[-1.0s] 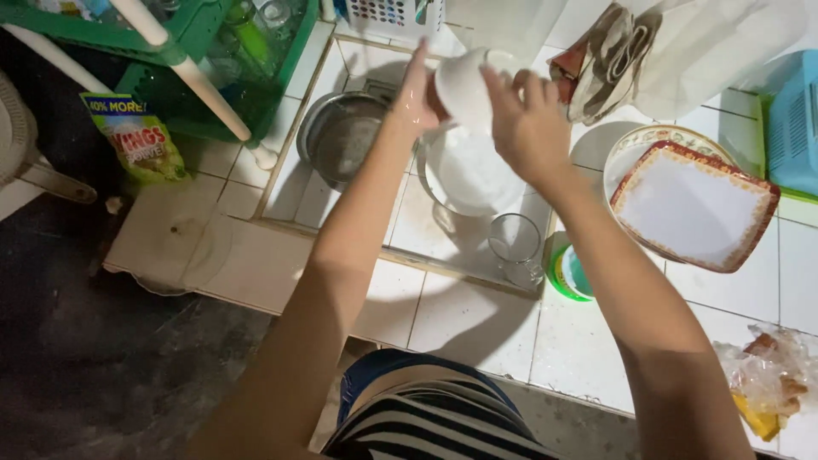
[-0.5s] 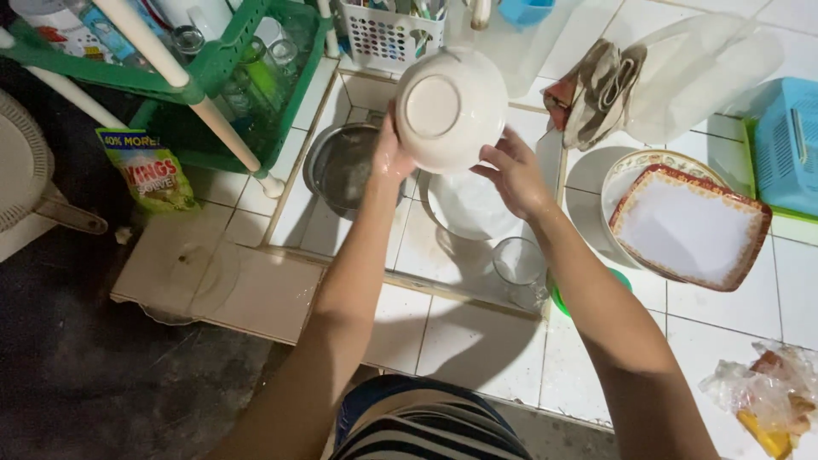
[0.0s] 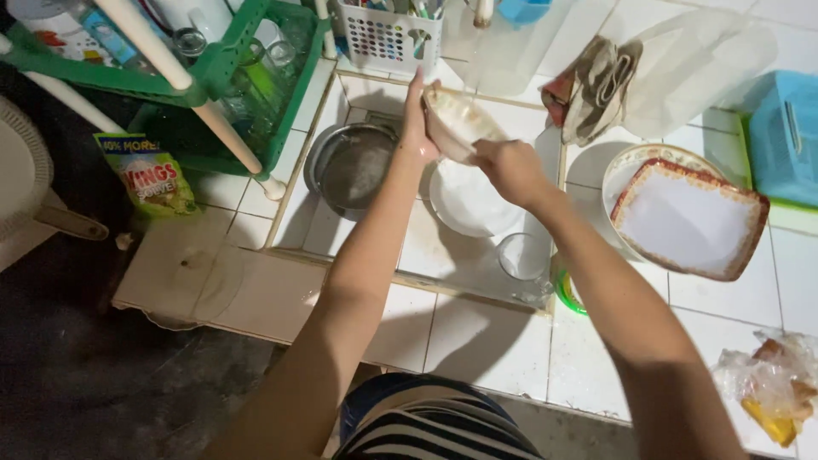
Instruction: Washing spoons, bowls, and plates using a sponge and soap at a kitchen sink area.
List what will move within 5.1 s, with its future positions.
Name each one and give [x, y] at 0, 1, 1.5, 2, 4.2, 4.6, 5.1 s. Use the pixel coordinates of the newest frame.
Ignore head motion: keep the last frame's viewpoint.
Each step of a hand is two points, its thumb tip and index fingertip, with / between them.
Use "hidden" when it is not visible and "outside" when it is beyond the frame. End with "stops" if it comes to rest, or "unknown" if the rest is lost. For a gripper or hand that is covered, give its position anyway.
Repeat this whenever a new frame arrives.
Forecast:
cream bowl with yellow patterned rim: [463, 124] [456, 108] [471, 106] [604, 151] hidden hidden hidden
round white plate: [474, 195] [474, 195] [474, 195] [474, 195] [428, 136] [446, 142] [429, 155]
left hand: [419, 73]/[445, 79] [404, 92]/[424, 108] [424, 82]/[457, 84] [572, 111]/[581, 101] [382, 159]/[368, 155] [384, 159]/[386, 157] [366, 157]/[374, 154]
right hand: [475, 160]/[473, 155] [411, 122]/[429, 79] [456, 129]/[470, 107] [579, 211]/[570, 193] [727, 119]/[717, 99] [432, 185]/[423, 150] [423, 191]/[436, 150]

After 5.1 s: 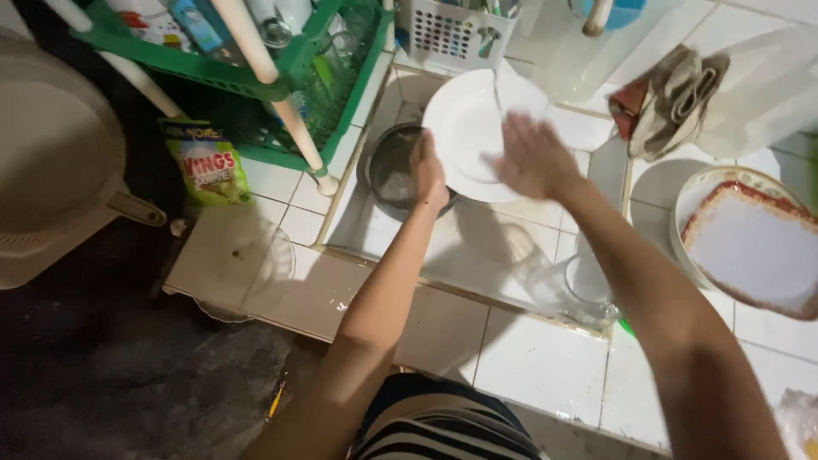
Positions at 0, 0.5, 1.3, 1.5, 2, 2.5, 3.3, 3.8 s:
round white plate: [487, 134] [508, 134] [527, 140] [542, 137] [548, 134] [511, 129] [524, 108] [492, 84]
dark metal pot: [401, 171] [401, 171] [467, 207] [473, 218] stops
left hand: [428, 130]/[432, 130] [432, 134]/[442, 138] [504, 231]/[497, 235] [457, 134]/[489, 138] [466, 107]/[478, 101] [437, 157]/[452, 173] [446, 113]/[457, 105] [432, 121]/[446, 106]
right hand: [486, 166]/[500, 128] [546, 149]/[571, 102] [558, 146]/[529, 126] [541, 170]/[510, 161] [590, 173]/[601, 152] [582, 140]/[562, 126] [603, 163]/[595, 147] [570, 130]/[564, 109]

